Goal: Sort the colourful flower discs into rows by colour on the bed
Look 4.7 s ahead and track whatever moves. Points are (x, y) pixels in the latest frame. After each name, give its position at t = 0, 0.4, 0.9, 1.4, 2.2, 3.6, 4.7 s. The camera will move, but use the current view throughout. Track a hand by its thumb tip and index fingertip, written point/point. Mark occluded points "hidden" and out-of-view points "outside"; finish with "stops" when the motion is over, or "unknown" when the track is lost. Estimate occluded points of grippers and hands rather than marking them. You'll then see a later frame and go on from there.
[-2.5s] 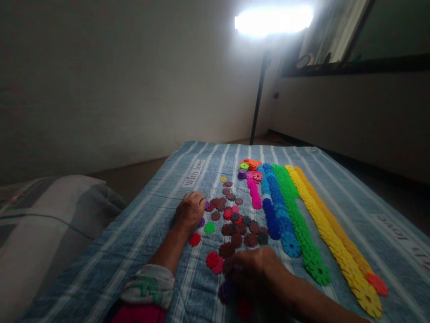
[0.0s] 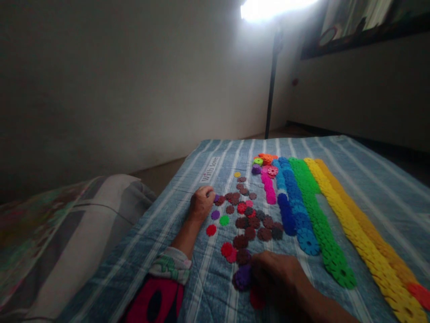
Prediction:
light purple flower disc: (218, 198) (216, 199) (215, 199) (213, 199) (215, 197) hidden (274, 201)
left hand: (212, 193)/(215, 191) (213, 203)/(222, 195) (215, 203)/(222, 198) (214, 201)/(218, 198) (213, 200)/(216, 197) (272, 201)/(276, 197) (266, 201)/(279, 186)
right hand: (259, 267)/(260, 277) (260, 267)/(259, 277) (261, 268)/(259, 276) (259, 266)/(257, 273) (259, 266)/(256, 271) (256, 267)/(251, 269) (257, 266)/(250, 265)

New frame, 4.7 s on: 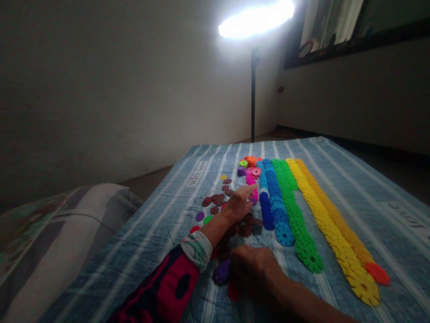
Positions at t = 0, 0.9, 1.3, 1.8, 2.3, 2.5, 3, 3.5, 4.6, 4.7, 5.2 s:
purple flower disc: (200, 216) (200, 216) (200, 216) (200, 217) (208, 234) (225, 258) (226, 268) hidden (215, 235) stops
left hand: (248, 201)/(259, 187) (246, 193)/(254, 182) (205, 208)/(208, 207) (198, 223)/(200, 222) (208, 237)/(212, 236) (218, 265)/(226, 264) (219, 278)/(225, 274) (224, 286)/(227, 274) (207, 241)/(212, 238) (204, 238)/(210, 236) (204, 235)/(212, 227)
right hand: (237, 264)/(231, 265) (238, 264)/(233, 266) (237, 264)/(236, 269) (239, 264)/(237, 271) stops

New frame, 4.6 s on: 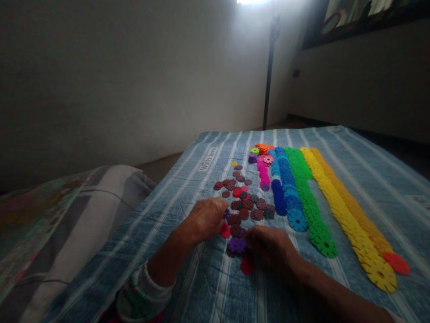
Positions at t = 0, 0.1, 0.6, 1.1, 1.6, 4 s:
left hand: (219, 219)/(223, 218) (216, 217)/(221, 215) (216, 214)/(223, 208) (219, 212)/(228, 209) (218, 215)/(225, 210) (296, 162)/(300, 166)
right hand: (252, 241)/(250, 248) (252, 242)/(250, 248) (252, 241)/(250, 249) (253, 242)/(248, 247) (253, 241)/(249, 248) (239, 249)/(238, 242)

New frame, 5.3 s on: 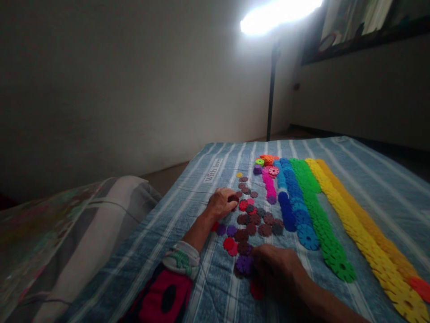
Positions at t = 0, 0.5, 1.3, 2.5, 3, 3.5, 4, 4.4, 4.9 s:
brown flower disc: (232, 197) (228, 195) (223, 193) hidden hidden hidden (216, 194) stops
pink flower disc: (243, 205) (243, 205) (243, 205) (243, 205) (243, 205) (243, 205) (248, 203) (252, 201) (258, 198)
left hand: (235, 203)/(237, 201) (229, 199)/(232, 198) (224, 197)/(226, 198) (219, 195)/(221, 192) (223, 203)/(221, 202) (224, 209)/(220, 209) (251, 202)/(250, 200) (251, 202)/(254, 203) (255, 196)/(257, 197)

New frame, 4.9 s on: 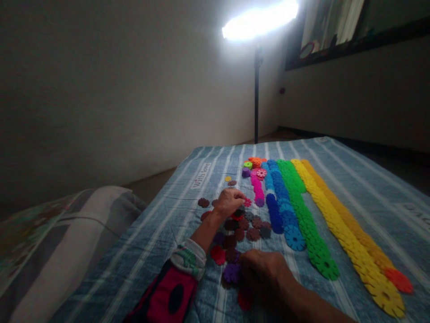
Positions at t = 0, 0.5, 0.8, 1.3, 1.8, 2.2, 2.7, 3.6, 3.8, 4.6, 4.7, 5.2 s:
pink flower disc: (247, 203) (250, 200) hidden hidden hidden hidden hidden (260, 202) stops
left hand: (243, 201)/(246, 201) (247, 199)/(249, 198) (251, 194)/(254, 195) (251, 192)/(254, 193) (249, 191)/(253, 194) (251, 192)/(254, 196) (255, 196)/(258, 200) (243, 197)/(245, 199) (232, 198)/(235, 198) (215, 202)/(218, 201) (216, 203)/(220, 201) (222, 207)/(226, 205)
right hand: (248, 267)/(246, 275) (247, 269)/(245, 273) (246, 268)/(245, 273) (245, 269)/(240, 269) (246, 267)/(240, 269) (248, 268)/(243, 272) (249, 267)/(242, 272) (249, 267)/(245, 273) (249, 267)/(246, 275) stops

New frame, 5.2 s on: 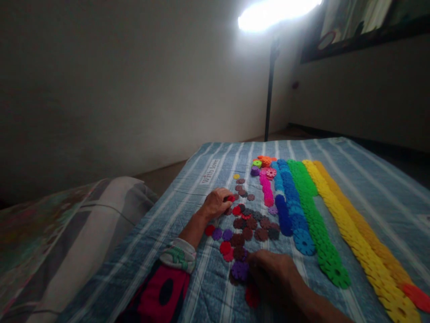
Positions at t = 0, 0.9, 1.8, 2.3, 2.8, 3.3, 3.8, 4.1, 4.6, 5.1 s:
red flower disc: (231, 198) (235, 206) (250, 180) (261, 176) (272, 172) stops
dark red flower disc: (216, 212) (216, 212) (216, 212) (216, 212) (216, 212) (219, 208) (223, 200) (235, 203) (229, 202) hidden
left hand: (231, 203)/(234, 202) (236, 215)/(239, 210) (250, 185)/(251, 184) (270, 169)/(271, 167) (226, 199)/(229, 200) (216, 215)/(220, 215) (224, 208)/(225, 206) (237, 207)/(239, 207) (229, 206)/(230, 207) (238, 212)/(241, 210)
right hand: (256, 265)/(253, 274) (256, 264)/(254, 275) (252, 266)/(248, 268) (244, 266)/(243, 268) (255, 266)/(252, 273) stops

